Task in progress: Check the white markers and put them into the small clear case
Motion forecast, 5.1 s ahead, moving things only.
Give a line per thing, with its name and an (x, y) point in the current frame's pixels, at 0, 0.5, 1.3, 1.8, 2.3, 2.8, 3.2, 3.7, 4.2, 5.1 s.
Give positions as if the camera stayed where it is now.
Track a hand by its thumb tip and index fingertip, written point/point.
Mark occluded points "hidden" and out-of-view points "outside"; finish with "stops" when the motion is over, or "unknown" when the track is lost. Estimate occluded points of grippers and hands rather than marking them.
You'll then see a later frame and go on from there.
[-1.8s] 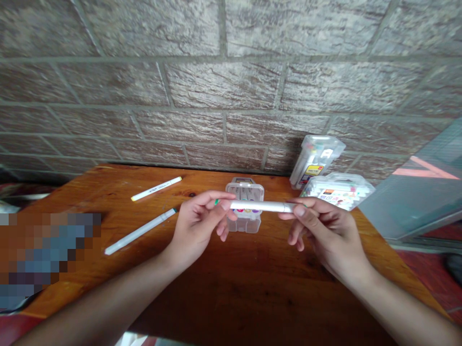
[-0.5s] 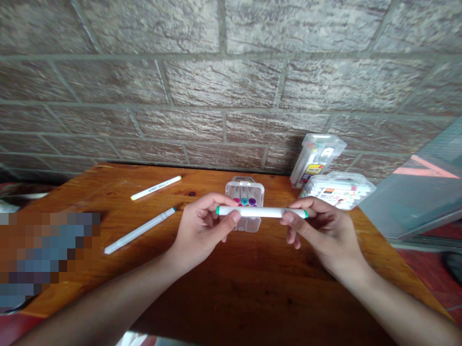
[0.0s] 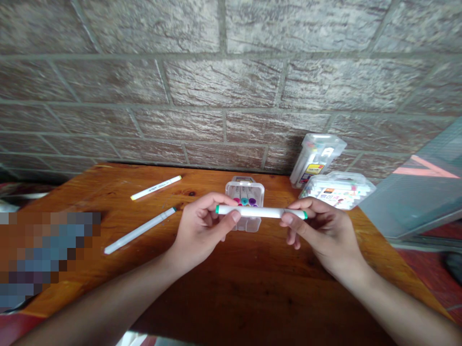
left hand: (242, 213)/(237, 209) (234, 204)/(237, 201) (222, 196)/(233, 193) (219, 195)/(234, 193) (217, 194)/(233, 193) (224, 198)/(236, 198) (241, 211)/(239, 205) (244, 214)/(241, 211) (246, 217)/(243, 213) (246, 216)/(243, 213)
right hand: (281, 218)/(288, 216) (291, 208)/(289, 207) (304, 202)/(289, 196) (305, 202)/(291, 196) (307, 202)/(294, 201) (309, 201)/(300, 211) (289, 213)/(289, 210) (283, 218)/(286, 211) (285, 217)/(287, 215) (283, 221)/(286, 215)

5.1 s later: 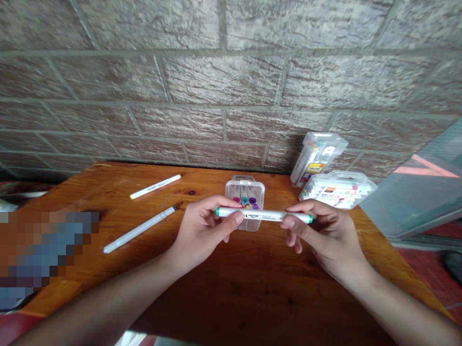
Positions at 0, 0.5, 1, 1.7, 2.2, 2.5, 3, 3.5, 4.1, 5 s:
white marker with green ends: (264, 215) (264, 213) (263, 210) (262, 213) (262, 212) (262, 212) (262, 214) (262, 212) (262, 204) (262, 202)
left hand: (246, 216)/(243, 212) (242, 210)/(243, 207) (233, 203)/(242, 202) (243, 213)/(238, 210) (240, 209)/(237, 208) (239, 209)/(237, 208) (243, 214)/(239, 211) (242, 210)/(240, 208) (229, 197)/(235, 194) (221, 194)/(233, 187)
right hand: (284, 220)/(286, 215) (287, 213)/(286, 212) (292, 209)/(288, 212) (292, 211)/(290, 211) (291, 210)/(289, 210) (291, 211)/(288, 210) (285, 220)/(288, 212) (287, 214)/(288, 211) (300, 203)/(290, 199) (306, 200)/(291, 194)

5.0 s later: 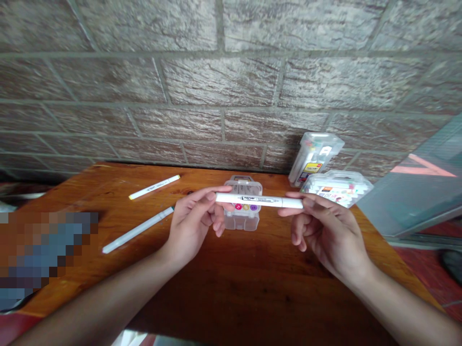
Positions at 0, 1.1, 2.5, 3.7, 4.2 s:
white marker with green ends: (259, 201) (259, 199) (251, 241) (261, 272) (261, 270)
left hand: (219, 193)/(230, 186) (216, 193)/(229, 186) (249, 244)/(254, 238) (268, 280)/(259, 268) (269, 280)/(258, 266)
right hand: (302, 199)/(288, 193) (305, 200)/(292, 194) (249, 268)/(258, 271) (257, 251)/(248, 244) (256, 254)/(250, 250)

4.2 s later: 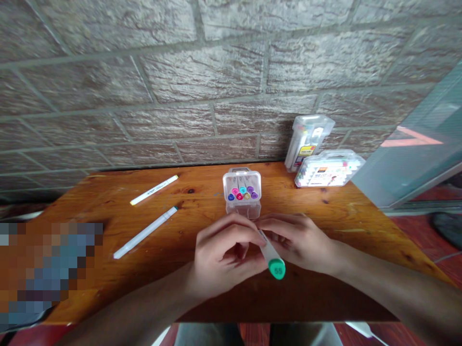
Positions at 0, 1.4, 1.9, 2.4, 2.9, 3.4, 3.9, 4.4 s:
white marker with green ends: (269, 251) (283, 220) (274, 255) (273, 255) (283, 245) (279, 255) (276, 258) (276, 257)
left hand: (277, 259)/(265, 247) (263, 231)/(255, 220) (274, 242)/(273, 239) (275, 243)/(268, 240) (277, 244)/(267, 237) (273, 241)/(265, 238) stops
right hand: (262, 238)/(256, 235) (290, 220)/(301, 224) (279, 264)/(274, 253) (272, 258)/(270, 248) (284, 245)/(278, 239) (277, 252)/(267, 242) (274, 258)/(268, 245) (270, 258)/(268, 245)

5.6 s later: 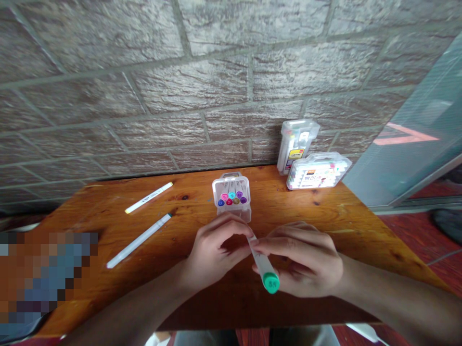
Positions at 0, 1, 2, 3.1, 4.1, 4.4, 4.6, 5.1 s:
white marker with green ends: (261, 259) (265, 256) (267, 206) (261, 197) (253, 199) (249, 200) (253, 200) (247, 196)
left hand: (257, 243)/(254, 241) (258, 244)/(254, 241) (251, 248)/(251, 229) (230, 215)/(233, 208) (217, 206)/(220, 197) (213, 200)/(216, 192) (211, 197)/(214, 191) (199, 188)/(204, 183)
right hand: (257, 262)/(252, 251) (261, 256)/(254, 247) (276, 186)/(277, 205) (287, 184)/(282, 180) (281, 203)/(277, 197) (279, 211)/(276, 202) (284, 210)/(284, 197) unknown

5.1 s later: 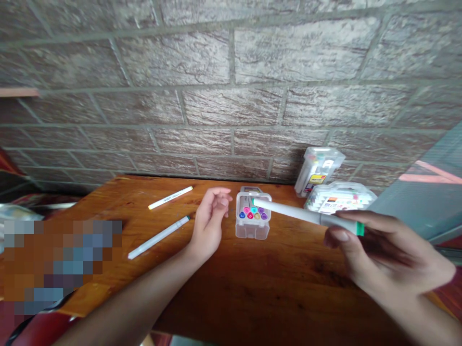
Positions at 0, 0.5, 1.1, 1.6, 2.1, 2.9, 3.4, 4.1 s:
white marker with green ends: (275, 214) (270, 209) (246, 206) (245, 203) stops

